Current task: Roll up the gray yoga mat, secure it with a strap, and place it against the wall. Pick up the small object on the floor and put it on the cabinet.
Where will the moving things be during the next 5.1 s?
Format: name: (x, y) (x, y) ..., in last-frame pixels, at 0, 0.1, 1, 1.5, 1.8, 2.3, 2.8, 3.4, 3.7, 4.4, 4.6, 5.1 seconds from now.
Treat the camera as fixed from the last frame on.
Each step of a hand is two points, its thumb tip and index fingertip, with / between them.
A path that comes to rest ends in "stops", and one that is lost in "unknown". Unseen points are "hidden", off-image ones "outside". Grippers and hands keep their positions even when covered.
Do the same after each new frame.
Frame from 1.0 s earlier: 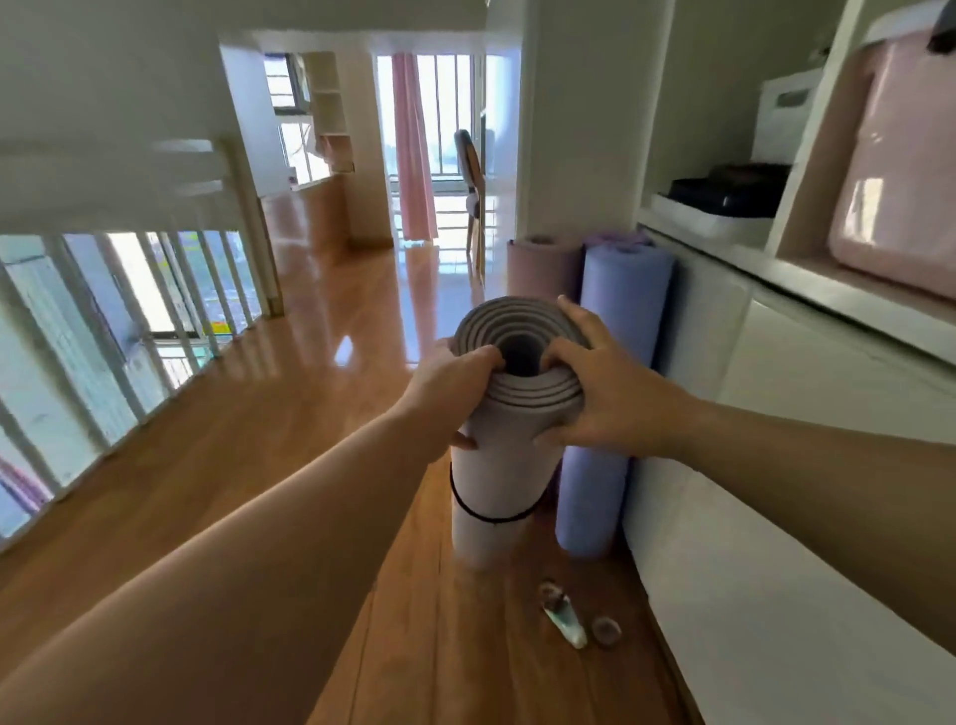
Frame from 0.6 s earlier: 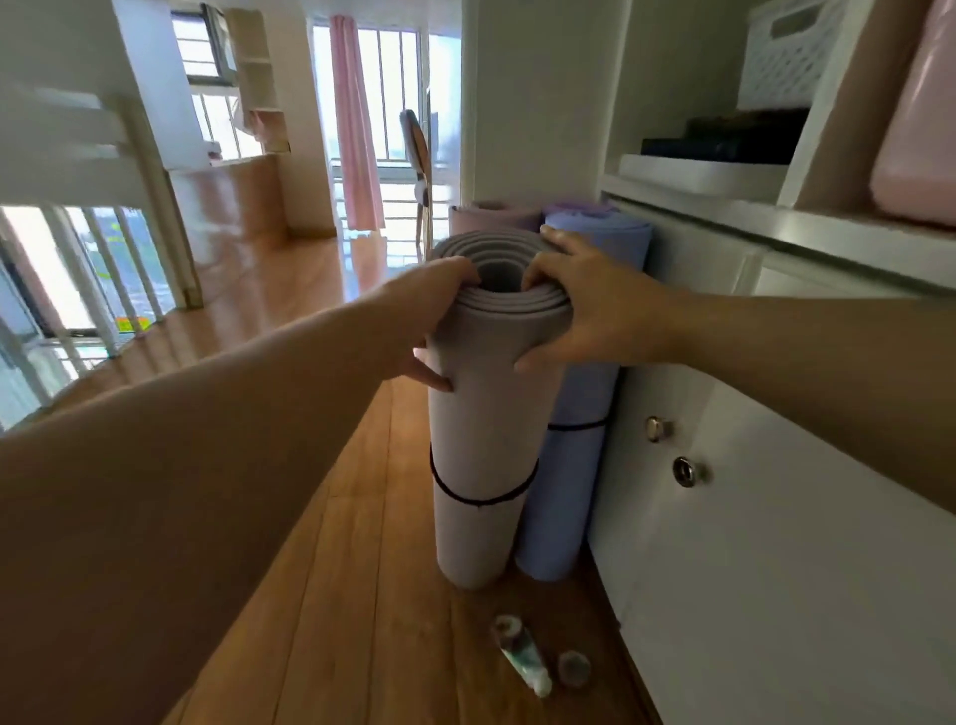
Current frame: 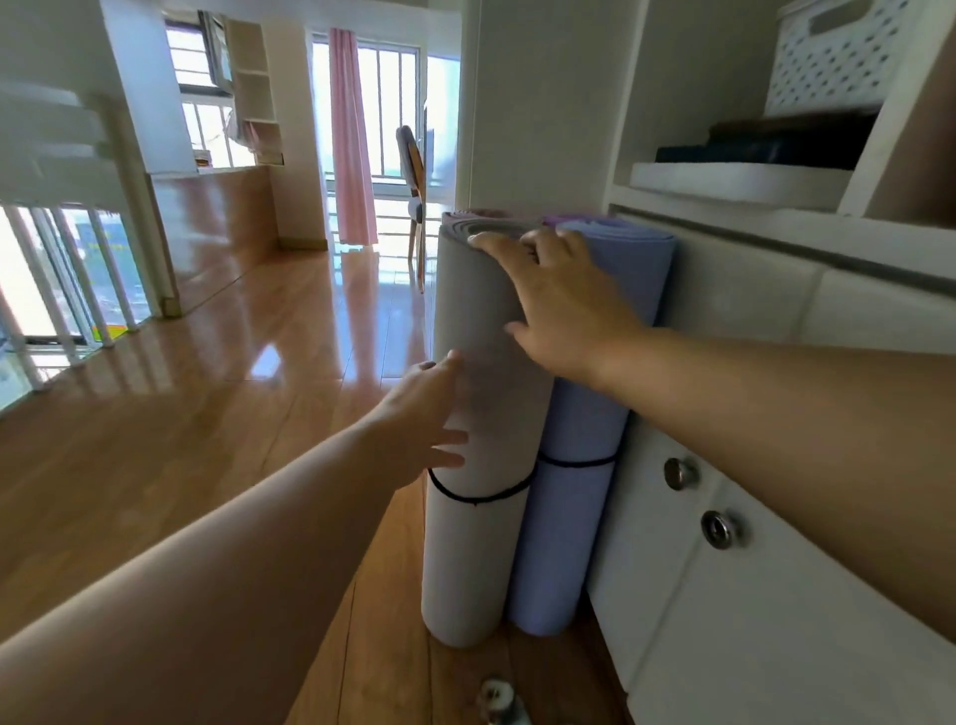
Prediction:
rolled gray yoga mat: (482, 441) (478, 438) (471, 477) stops
small round candle tin: (496, 698) (496, 698) (496, 698) (496, 698) (496, 698) (499, 720) outside outside hidden hidden hidden hidden
small mint-green tube: (514, 716) (514, 716) (514, 716) (514, 716) (514, 716) outside outside stops
left hand: (463, 354)/(449, 367) (464, 366)/(452, 366) (458, 377)/(422, 354) (449, 598)/(450, 564) (475, 699)/(482, 678) outside/(506, 689) outside outside unknown
right hand: (505, 316)/(474, 223) (497, 304)/(464, 219) (481, 318)/(460, 237) (533, 672)/(522, 649) outside/(544, 697) outside outside outside unknown

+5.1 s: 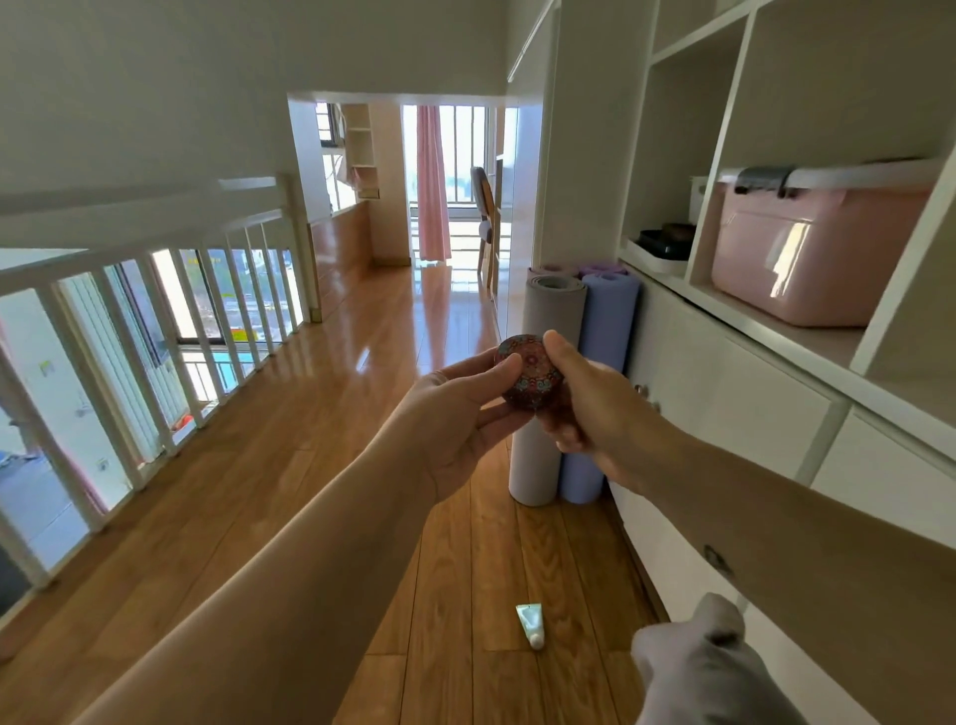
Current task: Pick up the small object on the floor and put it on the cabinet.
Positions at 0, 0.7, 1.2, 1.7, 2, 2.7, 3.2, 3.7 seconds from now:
small round candle tin: (527, 380) (503, 447) (479, 498) (484, 534) (493, 491) (656, 346) outside outside
round patterned tin lid: (529, 372) (505, 443) (480, 495) (484, 532) (494, 489) (659, 340) outside outside
small mint-green tube: (532, 623) (532, 623) (532, 623) (526, 616) (525, 558) (709, 383) outside outside
left hand: (520, 368)/(528, 357) (524, 456)/(506, 415) (493, 501)/(474, 489) (495, 538)/(480, 528) (506, 495)/(488, 481) (680, 353)/(642, 313) outside outside
right hand: (545, 329)/(527, 386) (517, 418)/(500, 465) (520, 570)/(527, 574) (524, 632)/(535, 607) (522, 559)/(529, 552) (706, 370)/(722, 375) outside outside

